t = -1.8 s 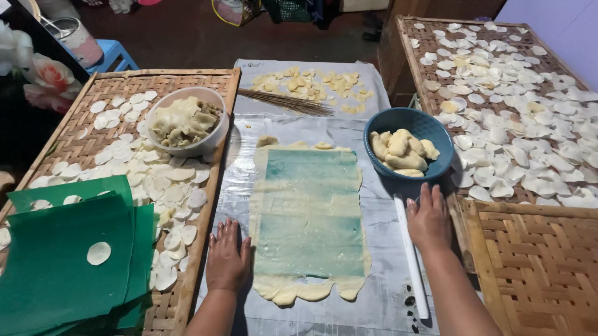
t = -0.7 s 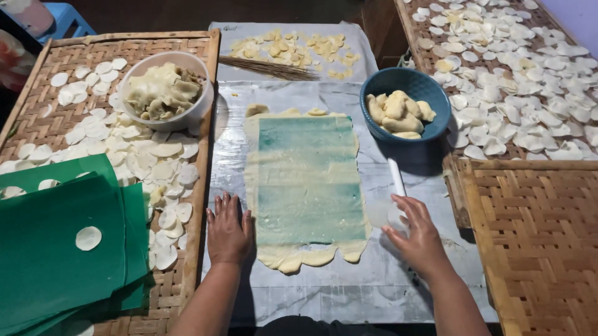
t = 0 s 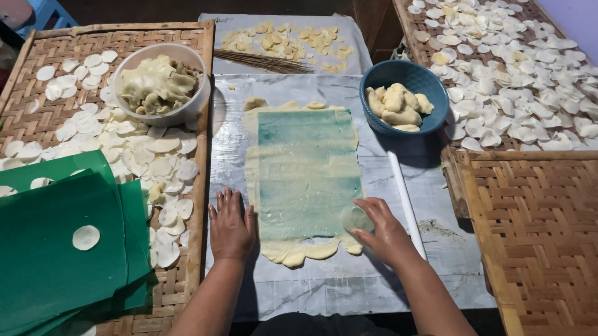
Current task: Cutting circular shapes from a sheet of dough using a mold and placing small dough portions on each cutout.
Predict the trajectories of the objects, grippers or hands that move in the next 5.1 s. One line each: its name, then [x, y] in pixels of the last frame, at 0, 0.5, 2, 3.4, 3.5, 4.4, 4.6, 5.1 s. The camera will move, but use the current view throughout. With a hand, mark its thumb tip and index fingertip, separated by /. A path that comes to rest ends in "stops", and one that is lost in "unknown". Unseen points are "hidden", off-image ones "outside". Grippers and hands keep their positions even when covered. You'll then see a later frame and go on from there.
clear plastic cup cutter: [357, 219] hidden [349, 187] [336, 166] [336, 166] [341, 155] [336, 141] [333, 143]
right hand: [355, 234]/[353, 202] [347, 195]/[350, 200] [342, 193]/[349, 174] [330, 161]/[342, 149] [322, 159]/[342, 150] [342, 136]/[350, 140] [334, 127]/[342, 126] [329, 132]/[336, 129]

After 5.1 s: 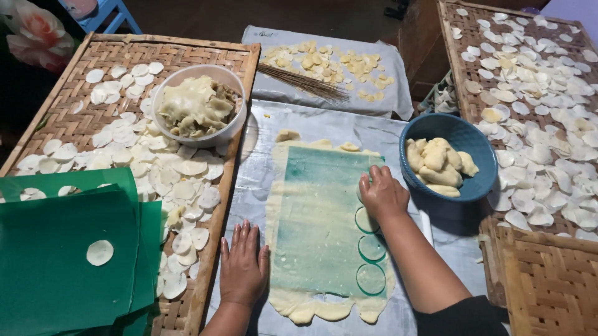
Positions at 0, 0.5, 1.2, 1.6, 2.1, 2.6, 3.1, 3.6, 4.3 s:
clear plastic cup cutter: [365, 189] [367, 185] [361, 168] [367, 185] [351, 283] [337, 278] [335, 276] [349, 245] [340, 246]
right hand: [363, 177]/[371, 175] [367, 164]/[376, 162] [362, 151]/[369, 151] [364, 196]/[368, 175] [347, 299]/[351, 265] [324, 270]/[335, 261] [322, 268]/[334, 260] [341, 238]/[352, 229] [334, 237]/[343, 232]

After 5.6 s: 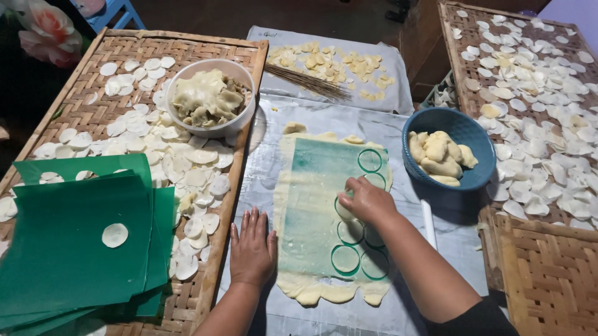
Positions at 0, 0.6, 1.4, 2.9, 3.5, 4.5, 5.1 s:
clear plastic cup cutter: [347, 205] [345, 179] [346, 153] [325, 160] [321, 174] [321, 197] [325, 220]
right hand: [341, 195]/[350, 192] [340, 172]/[348, 167] [340, 145]/[348, 141] [319, 140]/[326, 139] [312, 166]/[319, 158] [313, 189]/[321, 183] [320, 214]/[325, 207]

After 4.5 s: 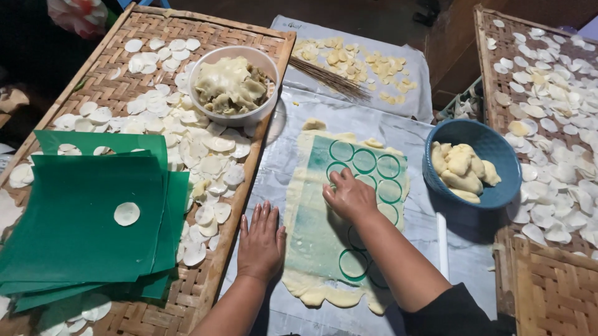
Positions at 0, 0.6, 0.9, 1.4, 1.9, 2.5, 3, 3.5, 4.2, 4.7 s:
clear plastic cup cutter: [334, 197] [336, 221] [333, 220] [334, 242] [323, 253] [305, 230] [311, 208] [307, 196] [312, 170] [310, 172]
right hand: [326, 188]/[335, 182] [331, 214]/[337, 208] [325, 213]/[335, 210] [327, 229]/[333, 221] [312, 243]/[324, 239] [293, 222]/[305, 216] [309, 193]/[317, 193] [298, 189]/[309, 186] [303, 173]/[312, 159] [301, 176]/[309, 162]

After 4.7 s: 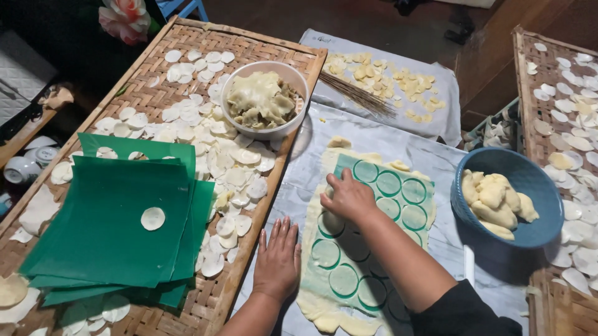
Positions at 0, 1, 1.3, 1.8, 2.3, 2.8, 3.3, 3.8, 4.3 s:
clear plastic cup cutter: [333, 193] [414, 216] [518, 309] [530, 322] stops
thin dough trimming: hidden [396, 335] [396, 335] outside [435, 330] [438, 321] [437, 319] [437, 317] [449, 310]
thick dough trimming: [337, 323] [337, 323] [337, 323] [371, 326] [383, 317] [384, 323] [374, 327] [379, 327] [372, 335]
left hand: [299, 247]/[294, 224] [296, 248]/[291, 225] [297, 248]/[291, 224] outside/[377, 323] [373, 330]/[382, 317] [374, 328]/[374, 322] outside/[378, 323] outside/[378, 335] outside/[377, 327]
right hand: [323, 197]/[332, 182] [411, 215]/[423, 201] [503, 304]/[537, 296] outside/[418, 331] [443, 333]/[441, 327] outside/[450, 319] [434, 332]/[443, 317] [437, 334]/[438, 316] [470, 319]/[461, 299]

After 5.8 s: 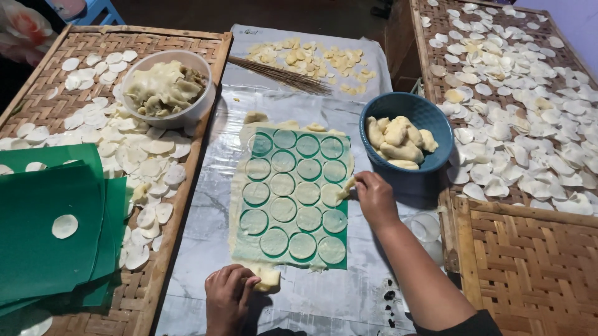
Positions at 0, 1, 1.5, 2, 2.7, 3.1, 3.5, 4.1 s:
thin dough trimming: [347, 189] [348, 177] [349, 152] [342, 155] [344, 159] [334, 130] [332, 132] hidden
left hand: [260, 280]/[251, 276] [244, 274]/[248, 268] stops
right hand: [359, 185]/[356, 178] [352, 182]/[356, 174] [361, 121]/[359, 119] [345, 146]/[347, 148] [349, 149]/[353, 147] [339, 119]/[341, 122] [339, 122]/[338, 123] [335, 132]/[341, 131]

